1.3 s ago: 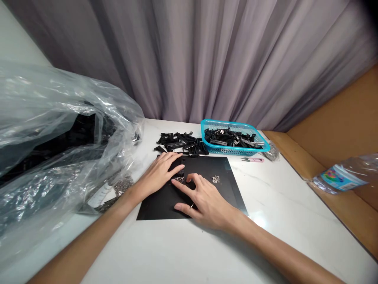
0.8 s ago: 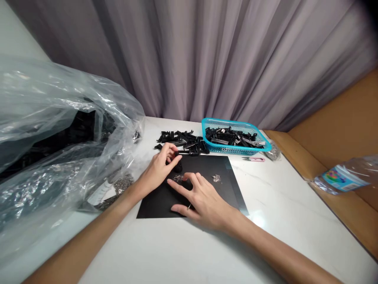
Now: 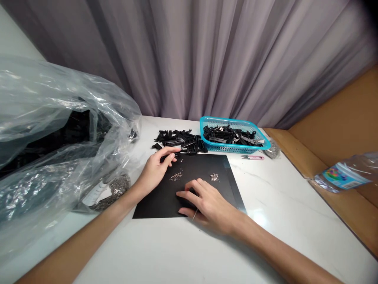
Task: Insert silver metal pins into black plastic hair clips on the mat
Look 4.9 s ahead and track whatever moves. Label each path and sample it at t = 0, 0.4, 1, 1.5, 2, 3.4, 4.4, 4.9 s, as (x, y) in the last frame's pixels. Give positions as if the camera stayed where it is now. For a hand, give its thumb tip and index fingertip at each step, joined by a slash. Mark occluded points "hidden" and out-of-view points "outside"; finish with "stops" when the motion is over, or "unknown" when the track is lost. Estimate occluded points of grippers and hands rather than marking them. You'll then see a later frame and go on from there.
black plastic hair clip: (170, 155) (171, 163) (170, 163) (170, 162) (186, 169) (196, 179) stops
thin silver metal pin: (195, 214) (202, 214) (210, 205) (206, 208) (218, 189) hidden (209, 184) (208, 187)
left hand: (176, 154)/(180, 151) (183, 160)/(183, 159) (179, 151)/(181, 160) (187, 162)/(185, 165) (199, 177)/(198, 168) (200, 193)/(200, 164) (194, 185)/(201, 165) (194, 182)/(204, 164)
right hand: (181, 208)/(179, 196) (189, 204)/(183, 199) (196, 201)/(187, 191) (197, 199)/(194, 196) (208, 179)/(210, 181) (212, 174)/(210, 175) (207, 185)/(208, 186) (203, 190)/(200, 192)

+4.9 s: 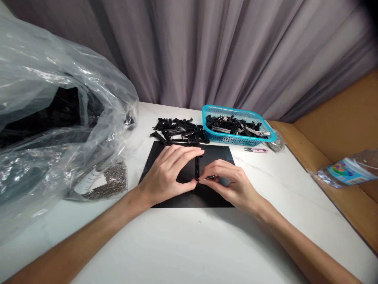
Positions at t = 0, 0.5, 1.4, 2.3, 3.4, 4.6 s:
thin silver metal pin: (209, 177) (206, 180) (213, 181) (217, 174) (206, 174) (202, 179)
left hand: (194, 172)/(206, 153) (193, 171)/(204, 152) (199, 179)/(206, 158) (201, 183)/(203, 158) (200, 182)/(200, 157) (200, 184)/(198, 161)
right hand: (204, 180)/(200, 183) (205, 179)/(200, 183) (207, 186)/(208, 190) (210, 180)/(214, 181) (212, 169)/(207, 173) (205, 177)/(202, 180)

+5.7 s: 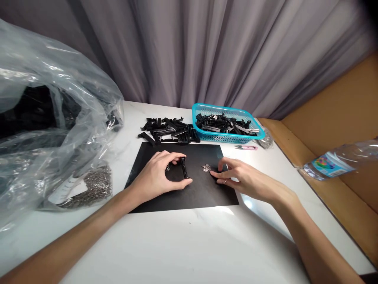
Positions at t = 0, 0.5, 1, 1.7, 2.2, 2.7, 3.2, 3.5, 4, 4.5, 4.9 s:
black plastic hair clip: (184, 167) (187, 174) (191, 182) (193, 184) (193, 183) stops
thin silver metal pin: hidden (232, 172) (214, 175) hidden hidden (210, 189) (233, 165) (215, 184) (207, 186) (231, 165) (214, 168)
left hand: (190, 182)/(185, 159) (190, 188)/(190, 162) (194, 197)/(193, 171) (198, 202)/(193, 171) (198, 200)/(194, 172) (198, 200)/(195, 174) (197, 200)/(195, 171) (197, 200)/(193, 170) (198, 201)/(194, 173) (195, 200)/(194, 170) (195, 200)/(193, 170)
right hand: (219, 179)/(213, 182) (216, 170)/(216, 172) (197, 172)/(197, 173) (195, 174)/(193, 174) (197, 172)/(195, 176) (198, 175)/(193, 177) (221, 156)/(208, 161) (204, 175)/(193, 167) (198, 179)/(191, 179) (219, 154)/(204, 163) (210, 156)/(207, 171)

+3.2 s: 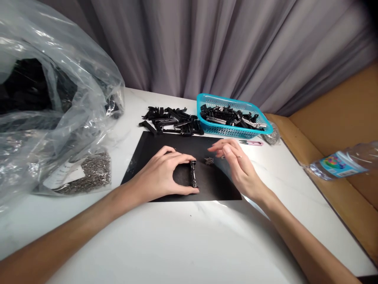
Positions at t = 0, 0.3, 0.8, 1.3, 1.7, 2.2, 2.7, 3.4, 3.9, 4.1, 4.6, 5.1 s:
black plastic hair clip: (193, 174) (193, 173) (193, 174) (193, 173) (192, 173) (193, 173) (193, 174) (188, 169) (186, 173) (186, 173) (190, 175) (187, 167)
thin silver metal pin: (238, 157) (218, 177) (209, 179) (237, 158) (217, 160) (198, 159) (198, 160) (202, 164) (211, 156) (209, 162) hidden hidden
left hand: (198, 192)/(196, 163) (198, 192)/(194, 162) (199, 193)/(195, 165) (195, 192)/(195, 162) (196, 192)/(195, 161) (197, 192)/(195, 162) (197, 192)/(195, 162) (201, 175)/(198, 174) (197, 169)/(195, 177) (196, 169)/(194, 177) (198, 187)/(199, 172) (193, 178)/(198, 161)
right hand: (226, 147)/(211, 153) (206, 167)/(195, 158) (200, 171)/(193, 170) (225, 145)/(207, 155) (214, 147)/(210, 163) (204, 157)/(204, 155) (204, 158)/(203, 157) (208, 162)/(203, 168) (202, 164)/(200, 166) (199, 167)/(200, 172) (203, 173)/(203, 175) (200, 175)/(199, 178)

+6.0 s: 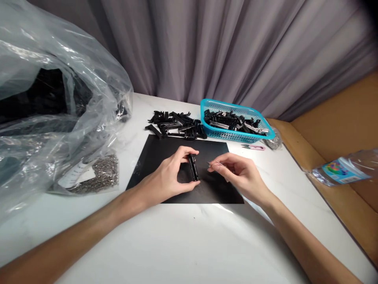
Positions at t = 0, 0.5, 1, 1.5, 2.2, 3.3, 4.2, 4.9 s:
black plastic hair clip: (193, 167) (198, 177) stops
thin silver metal pin: (211, 165) (213, 163) (211, 164) (210, 164) (211, 166) (212, 163) (214, 160) (216, 156)
left hand: (199, 182)/(198, 154) (204, 194)/(207, 161) (204, 194)/(201, 166) (205, 189)/(200, 166) (206, 189)/(200, 168) (203, 192)/(199, 169) stops
right hand: (215, 165)/(212, 168) (212, 165)/(212, 166) (205, 164)/(204, 167) (203, 163)/(201, 167) (206, 165)/(203, 167) (204, 164)/(204, 165) (200, 167)/(202, 162) (206, 163)/(205, 162)

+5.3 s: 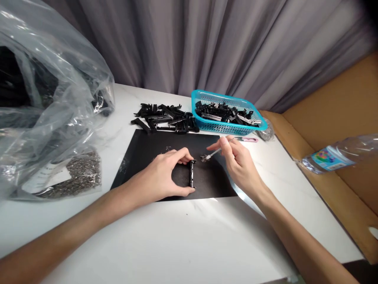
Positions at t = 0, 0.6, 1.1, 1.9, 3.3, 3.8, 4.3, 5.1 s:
black plastic hair clip: (192, 174) (192, 175) (192, 175) (191, 173) (193, 180) (190, 166) (191, 172) (191, 171)
thin silver metal pin: (213, 154) (202, 159) (197, 161) (228, 139) hidden hidden (201, 164) hidden
left hand: (194, 189)/(193, 165) (195, 192)/(193, 167) (195, 190)/(191, 166) (194, 190)/(191, 165) (192, 196)/(197, 165) (192, 184)/(191, 156) (192, 191)/(193, 160) (194, 189)/(190, 158)
right hand: (221, 139)/(210, 152) (210, 150)/(206, 158) (206, 154)/(201, 160) (224, 141)/(216, 156) (195, 162)/(192, 163) (206, 162)/(196, 157) (202, 166)/(196, 163) (198, 160)/(193, 158)

